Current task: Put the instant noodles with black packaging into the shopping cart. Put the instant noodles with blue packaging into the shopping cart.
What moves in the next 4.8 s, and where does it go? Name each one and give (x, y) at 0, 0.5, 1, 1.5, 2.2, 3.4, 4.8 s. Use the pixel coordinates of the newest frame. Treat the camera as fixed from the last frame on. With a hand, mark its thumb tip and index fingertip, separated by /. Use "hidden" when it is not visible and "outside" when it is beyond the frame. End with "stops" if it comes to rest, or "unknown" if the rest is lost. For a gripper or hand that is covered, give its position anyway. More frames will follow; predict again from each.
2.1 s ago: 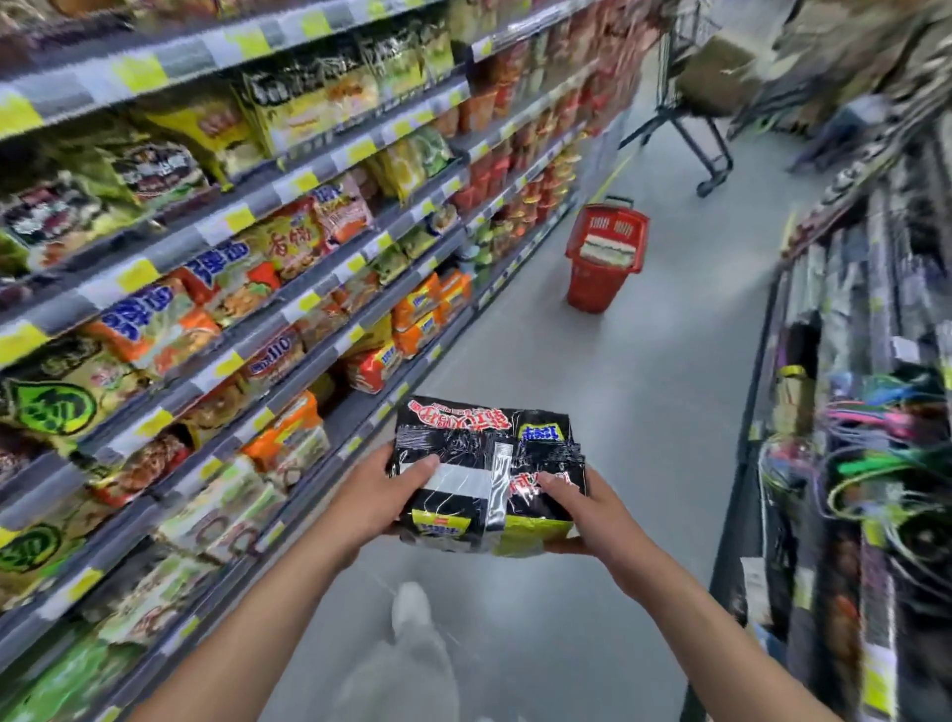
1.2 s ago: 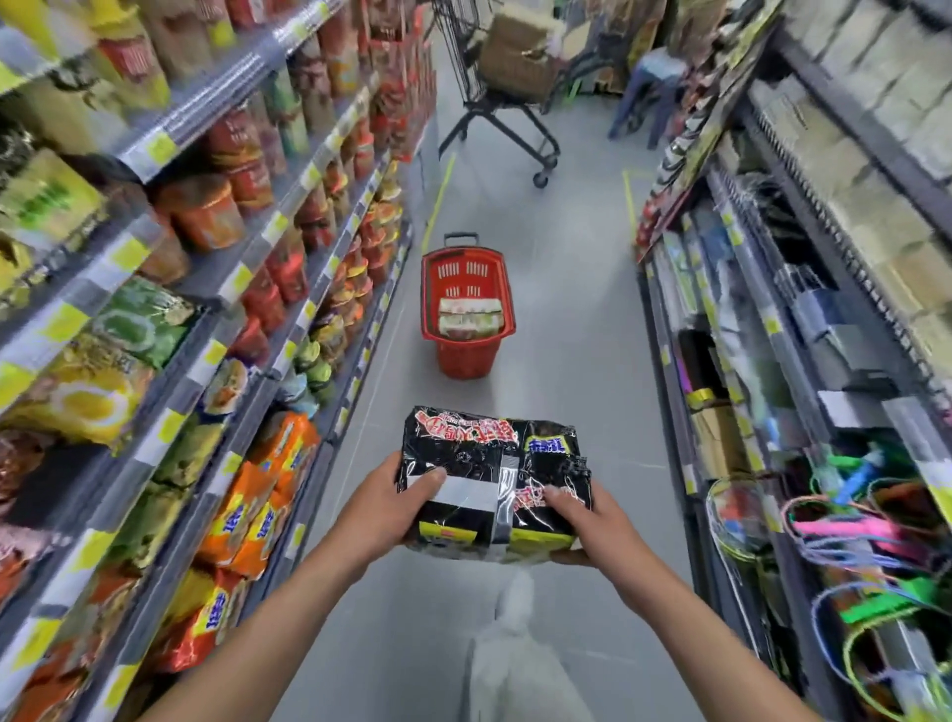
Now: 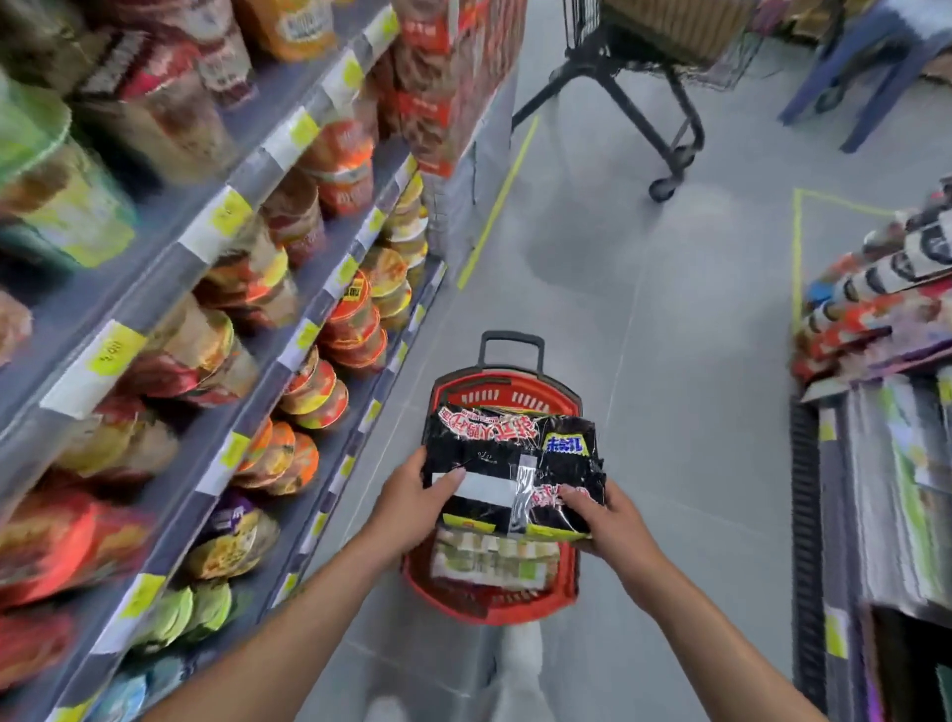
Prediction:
black instant noodle multipack: (513, 473) (505, 447) (505, 450) (506, 459) (506, 459) hidden hidden
left hand: (466, 467)/(456, 456) (474, 443)/(461, 435) (470, 458)/(455, 439) (457, 439)/(448, 408) unknown
right hand: (560, 490)/(559, 478) (529, 451)/(538, 449) (536, 463)/(540, 458) (512, 415)/(546, 397) unknown

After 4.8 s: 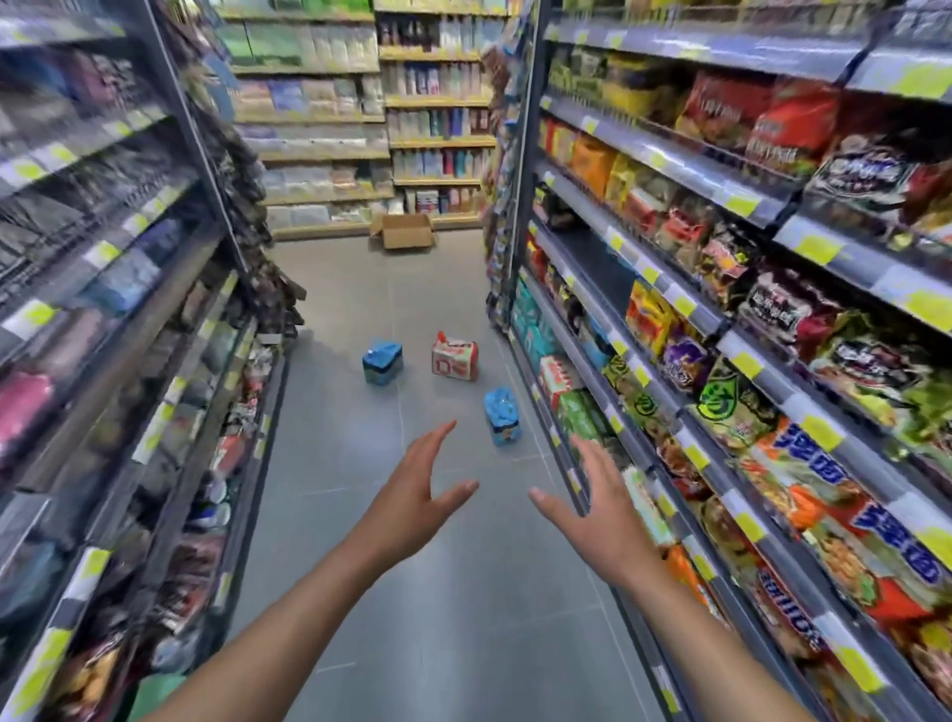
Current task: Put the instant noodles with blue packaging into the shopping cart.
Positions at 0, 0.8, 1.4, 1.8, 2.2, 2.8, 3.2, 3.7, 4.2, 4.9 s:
blue instant noodle multipack: (501, 414) (501, 414) (501, 414) (501, 414) (501, 414) (500, 413) (503, 399) (508, 328) (498, 256) (491, 312)
left hand: (475, 478)/(454, 416) (446, 295)/(432, 271) (467, 263)/(464, 251) (478, 275)/(478, 268) (491, 342)/(493, 335) (504, 394)/(502, 396) (505, 376)/(503, 376) (505, 295)/(500, 305) (491, 223)/(487, 230) (491, 269)/(497, 278)
right hand: (534, 490)/(575, 432) (483, 303)/(506, 288) (497, 276)/(517, 274) (509, 294)/(526, 297) (507, 363)/(522, 377) (503, 402)/(505, 411) (506, 387)/(508, 397) (511, 317)/(516, 322) (491, 245)/(499, 248) (464, 289)/(470, 294)

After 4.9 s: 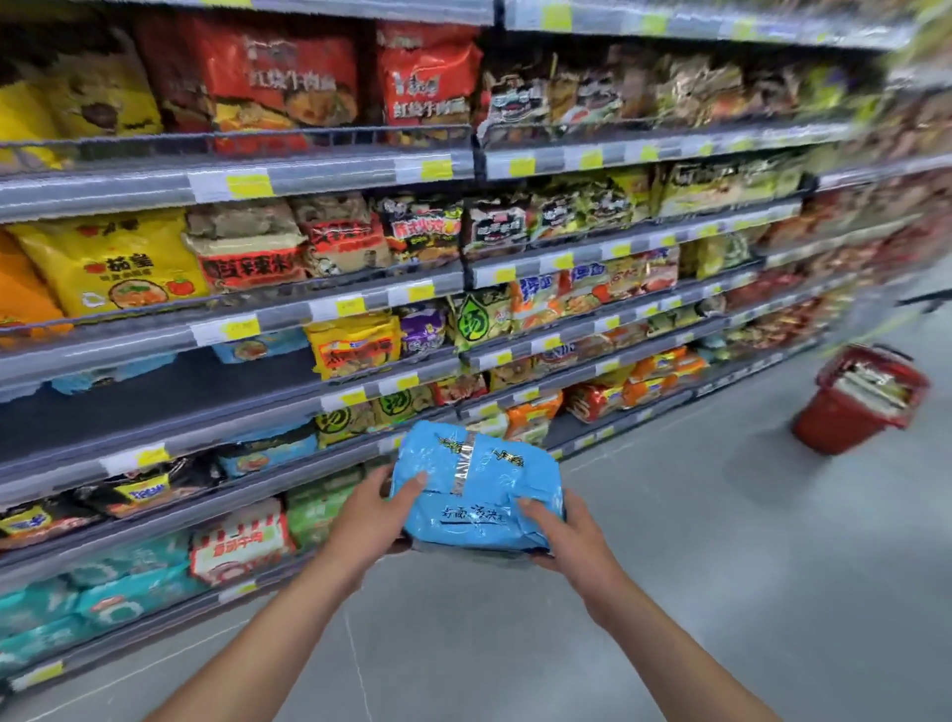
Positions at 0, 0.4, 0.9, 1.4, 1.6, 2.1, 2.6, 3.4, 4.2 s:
blue instant noodle multipack: (478, 488) (740, 490) (892, 461) outside outside outside outside (904, 354) (908, 351)
left hand: (425, 472)/(419, 472) (697, 459)/(692, 460) (863, 418)/(857, 428) outside outside outside (946, 297)/(943, 302) (890, 340)/(886, 341) (902, 337)/(876, 334)
right hand: (524, 498)/(531, 487) (814, 508)/(801, 507) outside outside outside outside outside (929, 353)/(929, 353) (936, 351)/(942, 352)

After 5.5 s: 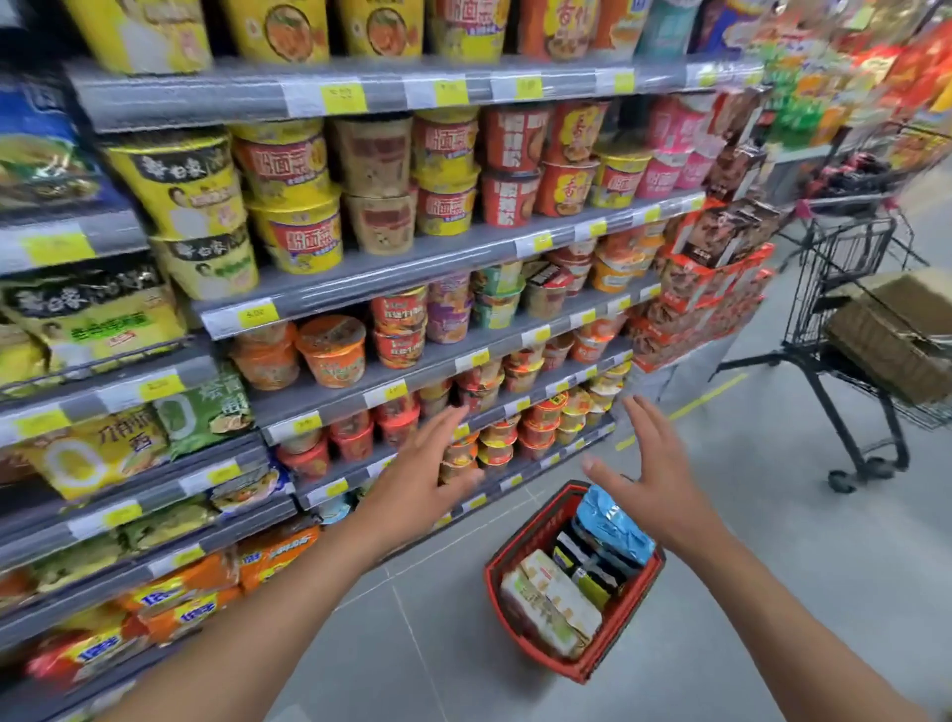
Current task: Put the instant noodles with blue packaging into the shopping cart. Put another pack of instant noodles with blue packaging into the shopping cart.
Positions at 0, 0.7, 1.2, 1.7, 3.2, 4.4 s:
left hand: (483, 468)/(467, 402) outside unknown
right hand: (584, 455)/(619, 389) outside/(149, 581) unknown

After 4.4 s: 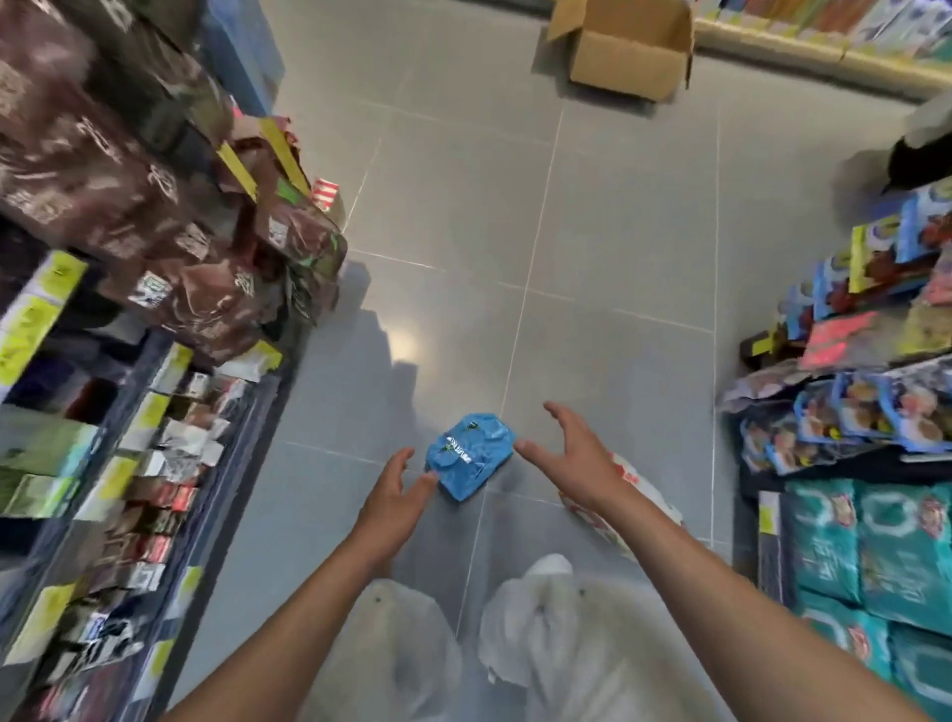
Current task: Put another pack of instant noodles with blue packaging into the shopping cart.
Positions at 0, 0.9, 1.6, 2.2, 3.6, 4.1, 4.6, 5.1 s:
blue instant noodle multipack: (469, 454) (469, 454) (633, 388) outside hidden hidden hidden hidden
left hand: (437, 470)/(415, 445) (431, 438)/(463, 443) (591, 298)/(609, 340) outside unknown
right hand: (513, 441)/(543, 403) (483, 433)/(489, 426) (702, 390)/(694, 379) outside unknown

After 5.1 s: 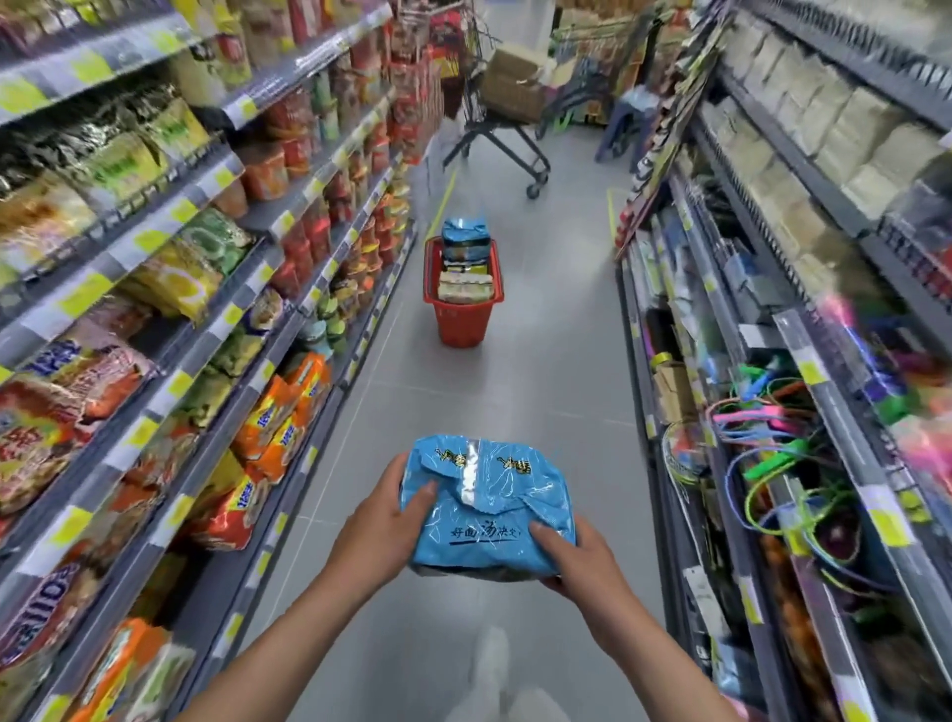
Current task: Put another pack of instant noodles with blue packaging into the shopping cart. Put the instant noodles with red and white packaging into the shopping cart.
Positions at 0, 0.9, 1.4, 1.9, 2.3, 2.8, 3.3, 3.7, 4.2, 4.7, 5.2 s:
blue instant noodle multipack: (488, 506) (482, 249) (474, 223) (468, 238) (467, 243) (462, 244) (462, 244) (462, 244) hidden hidden hidden
left hand: (437, 479)/(433, 453) (452, 233)/(442, 236) (455, 213)/(455, 210) (453, 234)/(452, 232) (456, 240)/(447, 237) (448, 237)/(434, 235) (410, 191)/(385, 187) (368, 171)/(328, 164) (404, 327)/(359, 355) (353, 521)/(313, 630) outside
right hand: (536, 524)/(532, 506) (508, 258)/(506, 249) (490, 228)/(493, 230) (480, 241)/(480, 243) (479, 245)/(482, 245) (476, 233)/(483, 232) (435, 178)/(440, 168) (386, 160)/(368, 145) (379, 269)/(304, 255) (328, 456)/(208, 495) outside

